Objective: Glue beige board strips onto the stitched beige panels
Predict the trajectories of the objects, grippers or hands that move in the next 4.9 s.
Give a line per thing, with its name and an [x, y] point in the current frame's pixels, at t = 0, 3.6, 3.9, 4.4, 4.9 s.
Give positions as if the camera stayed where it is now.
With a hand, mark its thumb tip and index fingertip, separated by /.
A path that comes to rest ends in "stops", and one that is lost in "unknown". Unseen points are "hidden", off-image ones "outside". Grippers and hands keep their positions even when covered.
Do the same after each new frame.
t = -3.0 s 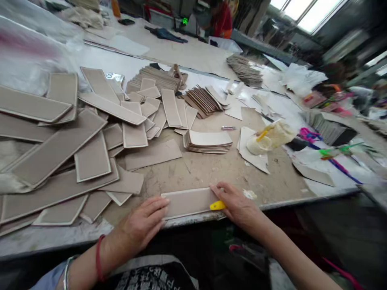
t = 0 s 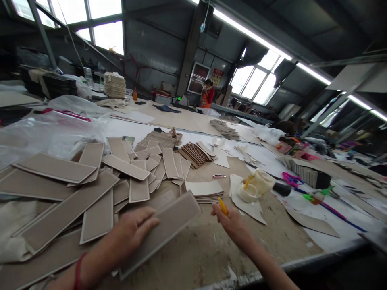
yellow-handled glue brush: [226, 213] [271, 191] [262, 199] [270, 233] [205, 268]
stitched beige panel with board strip: [161, 234] [132, 173] stops
stitched beige panel: [204, 188] [204, 188] [204, 188] [204, 188] [200, 252]
right hand: [215, 203]/[215, 216] [268, 189]/[266, 190] [259, 198]/[255, 197] [270, 231]/[263, 225] [208, 265]/[205, 258]

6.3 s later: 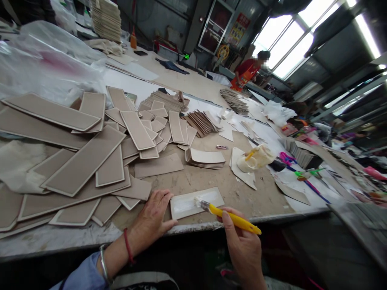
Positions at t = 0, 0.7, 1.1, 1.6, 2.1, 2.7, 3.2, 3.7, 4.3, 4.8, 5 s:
yellow-handled glue brush: [229, 216] [241, 217] [236, 203] [180, 169] [184, 176] [226, 210] [227, 219] [225, 219] [223, 218] stops
stitched beige panel: [197, 202] [196, 204] [199, 207] [197, 215] [203, 215] [200, 215] [200, 214] [199, 215] stops
beige board strip: [158, 165] [158, 165] [158, 165] [157, 168] [163, 176] [202, 209] [200, 214] stops
left hand: [173, 219]/[175, 198] [173, 219]/[175, 198] [172, 225]/[176, 201] [176, 236]/[177, 205] [175, 235]/[178, 205] [175, 233]/[178, 205] [175, 231]/[178, 204] [176, 231]/[179, 204] [174, 225]/[181, 212] [167, 221]/[181, 217] [168, 221]/[181, 216]
right hand: [224, 217]/[220, 211] [235, 218]/[234, 211] [227, 203]/[224, 193] [167, 175]/[163, 162] [172, 183]/[171, 173] [216, 218]/[209, 201] [213, 222]/[206, 205] [211, 223]/[204, 205] stops

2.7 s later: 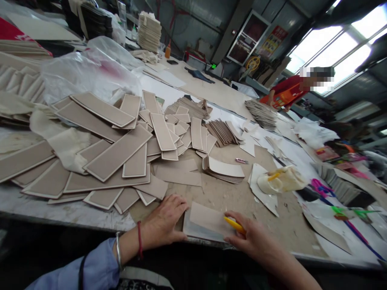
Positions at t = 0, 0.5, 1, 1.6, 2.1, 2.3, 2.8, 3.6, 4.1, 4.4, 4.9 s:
yellow-handled glue brush: [242, 229] [241, 240] [239, 239] [237, 237] [236, 236] [236, 235] [236, 234] [241, 263] [252, 248] [262, 266] [287, 252]
stitched beige panel: [210, 227] [211, 226] [208, 226] [207, 226] [206, 226] [204, 227] [201, 225] [202, 226] [203, 224] [205, 222] [191, 231]
beige board strip: [214, 221] [212, 226] [212, 226] [213, 226] [212, 226] [211, 226] [209, 225] [210, 226] [210, 224] [212, 223] [200, 238]
left hand: [185, 238]/[191, 210] [185, 237]/[191, 210] [185, 237]/[192, 210] [186, 230]/[194, 219] [179, 224]/[193, 224] [180, 224]/[193, 223] [193, 235]/[200, 224] [191, 231]/[199, 223] [191, 230]/[200, 222] [189, 233]/[198, 224] [226, 254]/[220, 250]
right hand: [229, 235]/[223, 215] [224, 238]/[218, 218] [222, 239]/[217, 218] [220, 237]/[217, 218] [220, 237]/[216, 219] [220, 237]/[216, 220] [220, 237]/[216, 221] [231, 249]/[220, 228] [245, 235]/[240, 232] [247, 230]/[247, 240] [262, 234]/[261, 241]

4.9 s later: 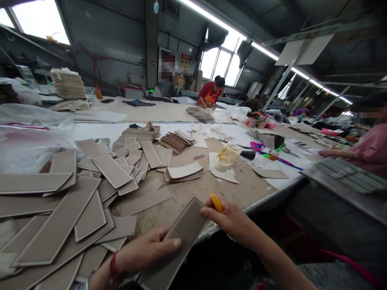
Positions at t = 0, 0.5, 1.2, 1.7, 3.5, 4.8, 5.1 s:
yellow-handled glue brush: [220, 209] [212, 219] [216, 229] [208, 228] [207, 167] [234, 209] [190, 218]
stitched beige panel: [174, 246] [181, 234] [186, 239] [181, 240] [97, 166] stops
beige board strip: [174, 246] [181, 234] [186, 239] [181, 240] [97, 166] stops
stitched beige panel: [184, 170] [184, 170] [184, 170] [184, 170] [185, 171] [187, 221] [185, 222]
left hand: [183, 242]/[189, 242] [186, 242]/[192, 261] [193, 248]/[200, 268] [189, 232]/[194, 236] unknown
right hand: [203, 208]/[207, 213] [197, 209]/[197, 218] [200, 210]/[202, 226] [193, 209]/[195, 221] [200, 165]/[203, 168] [228, 197]/[224, 205] [194, 208]/[190, 216]

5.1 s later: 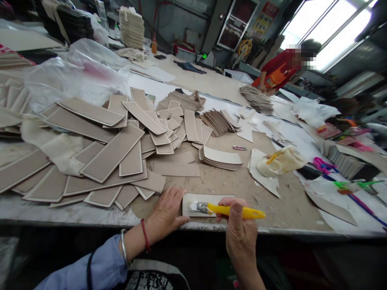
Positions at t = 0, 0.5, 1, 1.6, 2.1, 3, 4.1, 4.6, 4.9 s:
yellow-handled glue brush: [226, 210] [240, 210] [261, 217] [194, 234] [245, 233] [240, 201] [207, 176] [234, 212] [230, 211]
stitched beige panel: [209, 205] [206, 202] [207, 204] [208, 203] [206, 203] [202, 202] [202, 209] stops
beige board strip: [176, 169] [176, 169] [176, 169] [176, 169] [176, 169] [176, 169] [184, 177] [205, 211] [203, 210]
left hand: [186, 217]/[187, 194] [185, 214]/[187, 194] [185, 212]/[186, 193] [184, 212]/[186, 194] [185, 215]/[186, 195] [181, 221]/[184, 196] stops
right hand: [238, 204]/[224, 206] [242, 202]/[238, 207] [262, 212]/[258, 214] [189, 231]/[186, 227] [239, 231]/[236, 225] [227, 194]/[223, 193] [193, 185]/[192, 176] [221, 220]/[210, 205] [218, 219]/[206, 203]

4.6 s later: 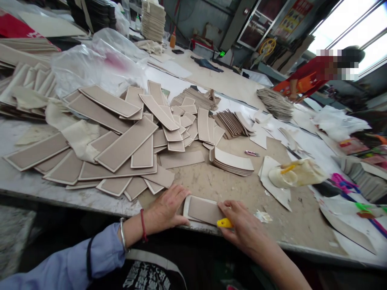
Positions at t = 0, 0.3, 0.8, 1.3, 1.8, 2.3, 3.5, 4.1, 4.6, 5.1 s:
yellow-handled glue brush: [243, 220] [239, 218] [237, 216] [236, 215] [235, 215] [236, 213] [237, 251] [249, 256] [250, 255] [256, 233]
beige board strip: [212, 213] [210, 212] [210, 209] [211, 209] [212, 209] [212, 209] [220, 210] [216, 209] stops
left hand: [188, 224]/[192, 197] [188, 223]/[192, 197] [188, 218]/[193, 196] [181, 211]/[191, 206] [187, 213]/[195, 207] [187, 213]/[196, 207] [194, 217]/[203, 211] [210, 234]/[209, 210] [229, 255]/[227, 214] [225, 257]/[227, 214]
right hand: [228, 226]/[217, 208] [224, 224]/[214, 206] [222, 223]/[213, 206] [223, 223]/[214, 209] [221, 221]/[215, 208] [222, 220]/[217, 209] [221, 231]/[217, 215] [233, 235]/[227, 217] [234, 237]/[227, 217] [249, 220]/[242, 217]

